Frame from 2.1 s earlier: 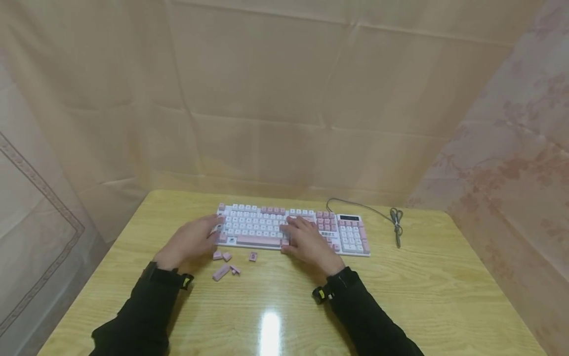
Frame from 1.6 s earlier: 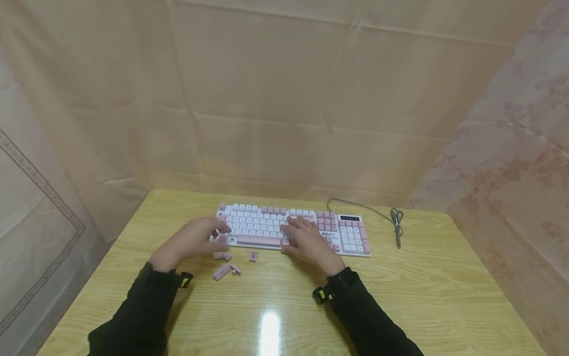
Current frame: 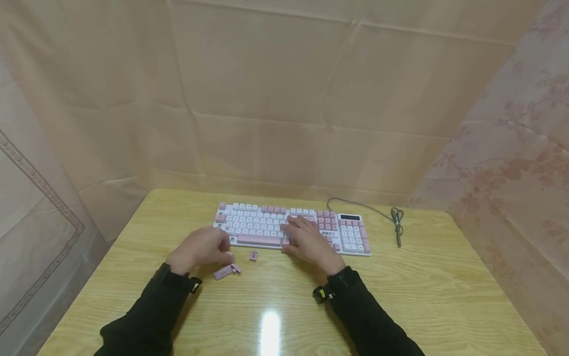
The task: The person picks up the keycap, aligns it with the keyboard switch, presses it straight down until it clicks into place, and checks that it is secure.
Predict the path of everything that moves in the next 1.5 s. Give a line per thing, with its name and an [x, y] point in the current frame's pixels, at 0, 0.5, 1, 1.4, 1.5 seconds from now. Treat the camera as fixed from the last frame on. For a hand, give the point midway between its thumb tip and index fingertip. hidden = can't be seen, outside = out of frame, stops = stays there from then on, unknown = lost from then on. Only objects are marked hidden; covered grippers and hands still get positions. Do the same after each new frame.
small pink keycap: [229, 254] [230, 254] [230, 250] [225, 229] [224, 223]
left hand: [231, 258] [232, 257] [232, 253] [228, 232] [227, 225]

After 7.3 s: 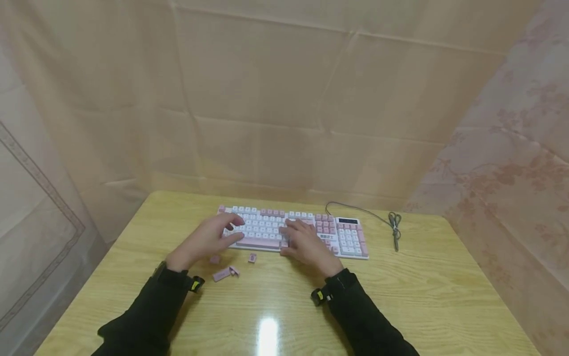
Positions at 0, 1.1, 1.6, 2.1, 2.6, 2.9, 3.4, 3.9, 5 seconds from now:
left hand: [245, 231] [256, 254] [256, 258] [255, 261] [253, 262] [251, 260] [246, 259] [246, 259] [248, 263]

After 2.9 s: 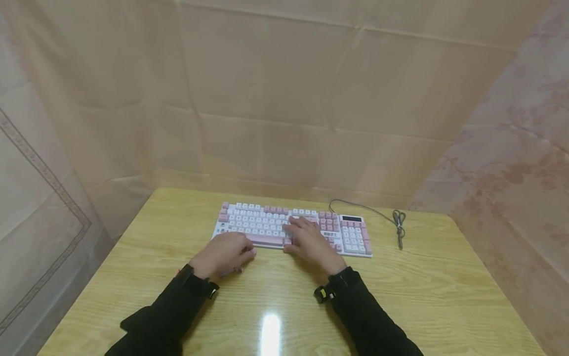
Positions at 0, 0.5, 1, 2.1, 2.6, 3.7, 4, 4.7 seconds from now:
small square pink keycap: [253, 251] [250, 252] [249, 256] [246, 256] hidden [241, 253] [239, 253] [237, 257]
left hand: [254, 258] [249, 256] [249, 256] [251, 260] [250, 256] [246, 260] [245, 259] [239, 252]

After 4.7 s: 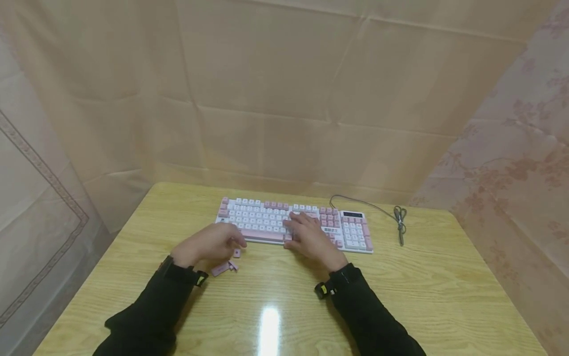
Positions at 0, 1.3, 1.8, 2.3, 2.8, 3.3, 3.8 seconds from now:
small square pink keycap: [237, 253] [238, 249] [236, 234] [236, 233] [236, 233] [237, 232] hidden
left hand: [240, 249] [241, 253] [239, 237] stops

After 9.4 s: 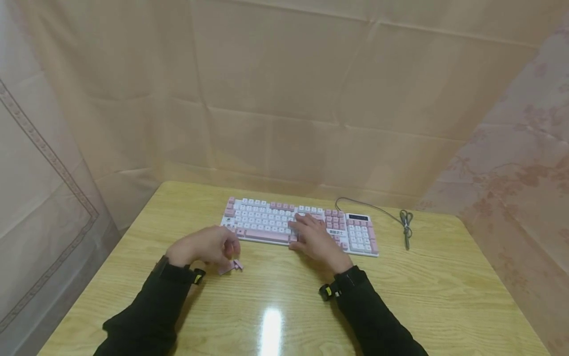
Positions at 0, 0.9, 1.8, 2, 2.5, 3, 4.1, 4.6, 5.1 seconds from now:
long pink keycap: [227, 267] [231, 254] [231, 259] [232, 260] [235, 260] [238, 255] [227, 224] stops
medium pink keycap: [238, 265] [238, 265] [238, 265] [242, 265] [245, 265] [254, 268] stops
left hand: [234, 263] [237, 253] [234, 260] [234, 261] [238, 263] [241, 258] [235, 224] stops

